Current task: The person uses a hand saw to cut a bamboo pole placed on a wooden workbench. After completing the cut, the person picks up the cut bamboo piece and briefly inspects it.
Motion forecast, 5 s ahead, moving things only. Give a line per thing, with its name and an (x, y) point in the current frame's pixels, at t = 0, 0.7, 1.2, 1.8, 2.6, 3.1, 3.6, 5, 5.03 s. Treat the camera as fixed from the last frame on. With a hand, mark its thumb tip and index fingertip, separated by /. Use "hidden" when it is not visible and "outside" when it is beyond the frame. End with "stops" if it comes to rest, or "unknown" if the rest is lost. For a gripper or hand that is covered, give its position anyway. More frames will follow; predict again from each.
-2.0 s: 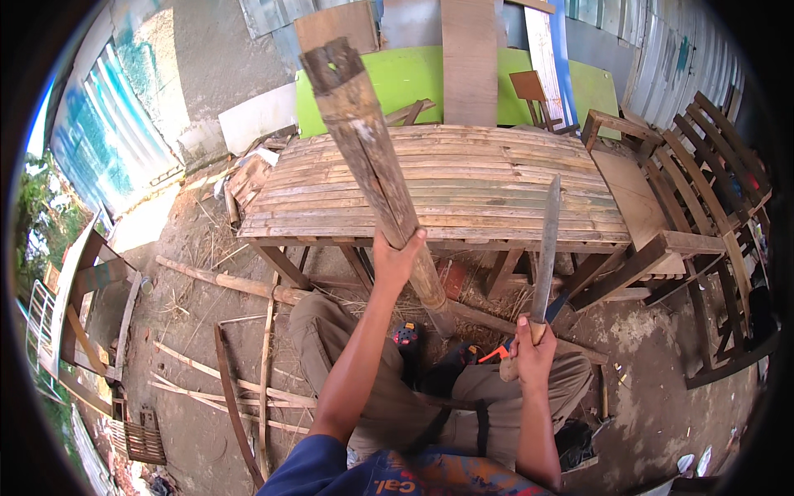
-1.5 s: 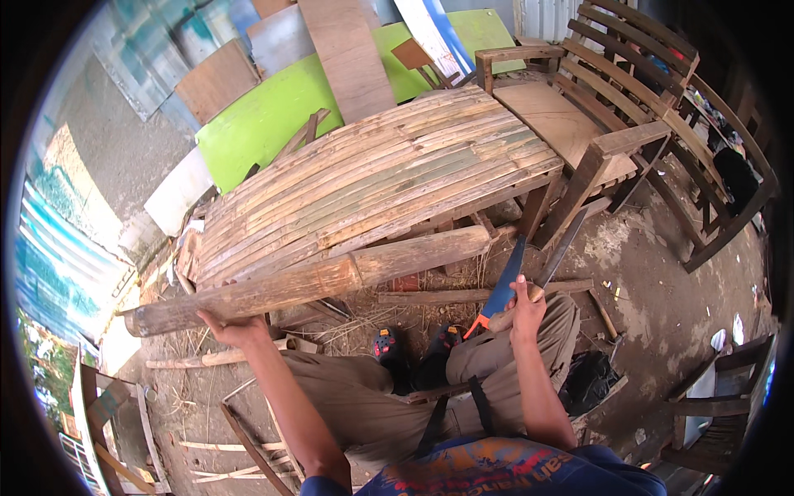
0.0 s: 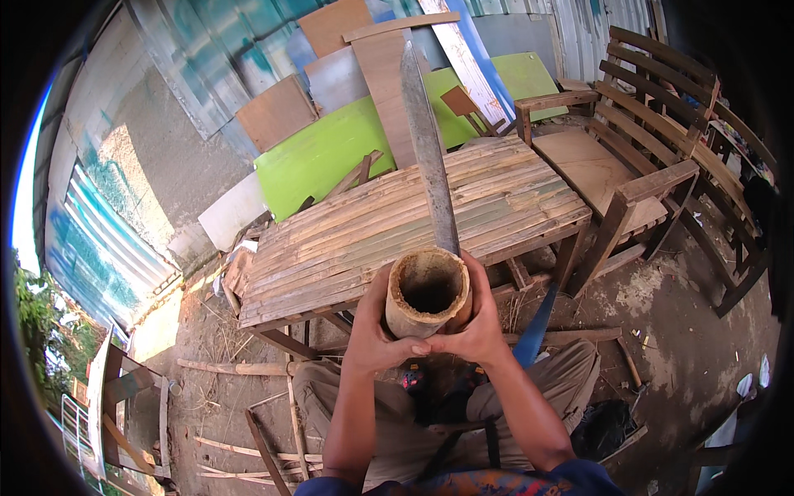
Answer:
thick bamboo pole: (424, 304) (372, 394) (370, 373) (365, 255) (298, 271) (292, 273) (292, 272) (297, 253) (297, 253)
machete with wooden handle: (433, 174) (478, 281) (490, 286) (458, 208) (347, 167) (287, 167) (279, 166) (297, 179) (299, 178)
left hand: (426, 335)/(403, 273) (394, 378)/(372, 350) (416, 369)/(352, 341) (416, 241)/(368, 211) (267, 241)/(326, 193) (276, 237)/(334, 196) (278, 239)/(333, 196) (158, 10)/outside (153, 5)/outside
right hand: (425, 346)/(459, 246) (453, 332)/(476, 312) (474, 335)/(472, 331) (454, 295)/(457, 289) (379, 232)/(392, 242) (311, 209)/(336, 210) (308, 209)/(331, 207) (347, 192)/(368, 182) (348, 189)/(369, 179)

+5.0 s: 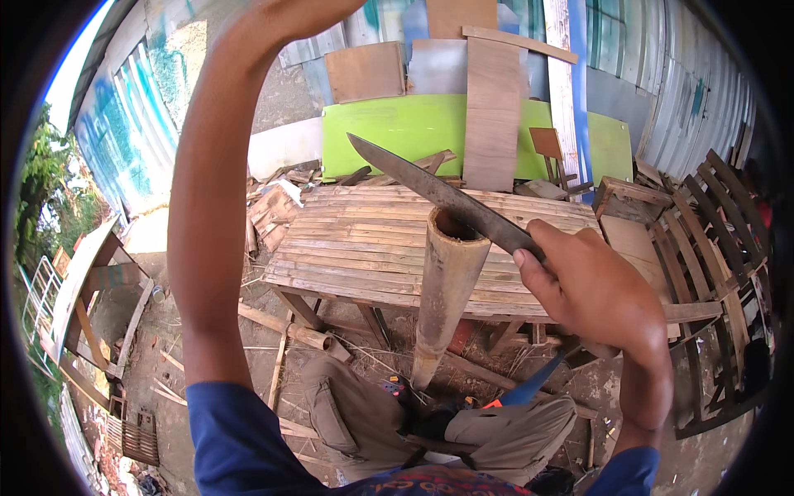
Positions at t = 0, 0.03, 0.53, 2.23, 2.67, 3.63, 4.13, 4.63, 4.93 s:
thick bamboo pole: (444, 295) (444, 295) (444, 295) (433, 266) (436, 267) (432, 257) (433, 213) (439, 259) (428, 226)
machete with wooden handle: (465, 208) (467, 209) (483, 214) hidden (468, 187) (456, 217) (554, 107) (450, 244) (461, 160)
left hand: outside outside (480, 93)/(485, 80) (367, 108)/(344, 131) (373, 145)/(360, 172) (378, 174)/(369, 199) (345, 58)/(330, 79) (388, 208)/(380, 231) (360, 110)/(339, 150)
right hand: (520, 259)/(536, 255) (522, 257)/(538, 253) (527, 253)/(546, 249) (550, 112)/(576, 152) (491, 173)/(536, 202) (488, 209)/(522, 228) (562, 83)/(579, 143) (481, 233)/(508, 251) (508, 144)/(536, 170)

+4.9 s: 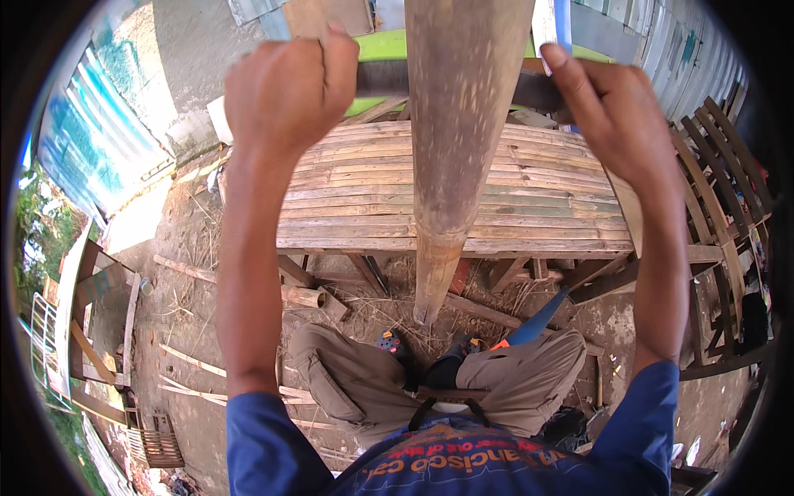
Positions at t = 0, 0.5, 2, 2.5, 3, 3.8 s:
thick bamboo pole: (450, 167) (456, 202) (452, 151) (435, 206) (439, 215) (305, 241)
machete with wooden handle: (478, 84) (464, 212) (472, 65) (445, 228) (440, 240) (381, 326)
left hand: (338, 31)/(314, 85) (395, 179)/(388, 201) (322, 27)/(310, 82) (380, 202)/(375, 218) (381, 208)/(376, 226) (373, 324)/(356, 302)
right hand: (539, 65)/(563, 101) (493, 203)/(517, 221) (525, 54)/(551, 99) (464, 231)/(493, 233) (472, 266)/(500, 258) (406, 306)/(392, 305)

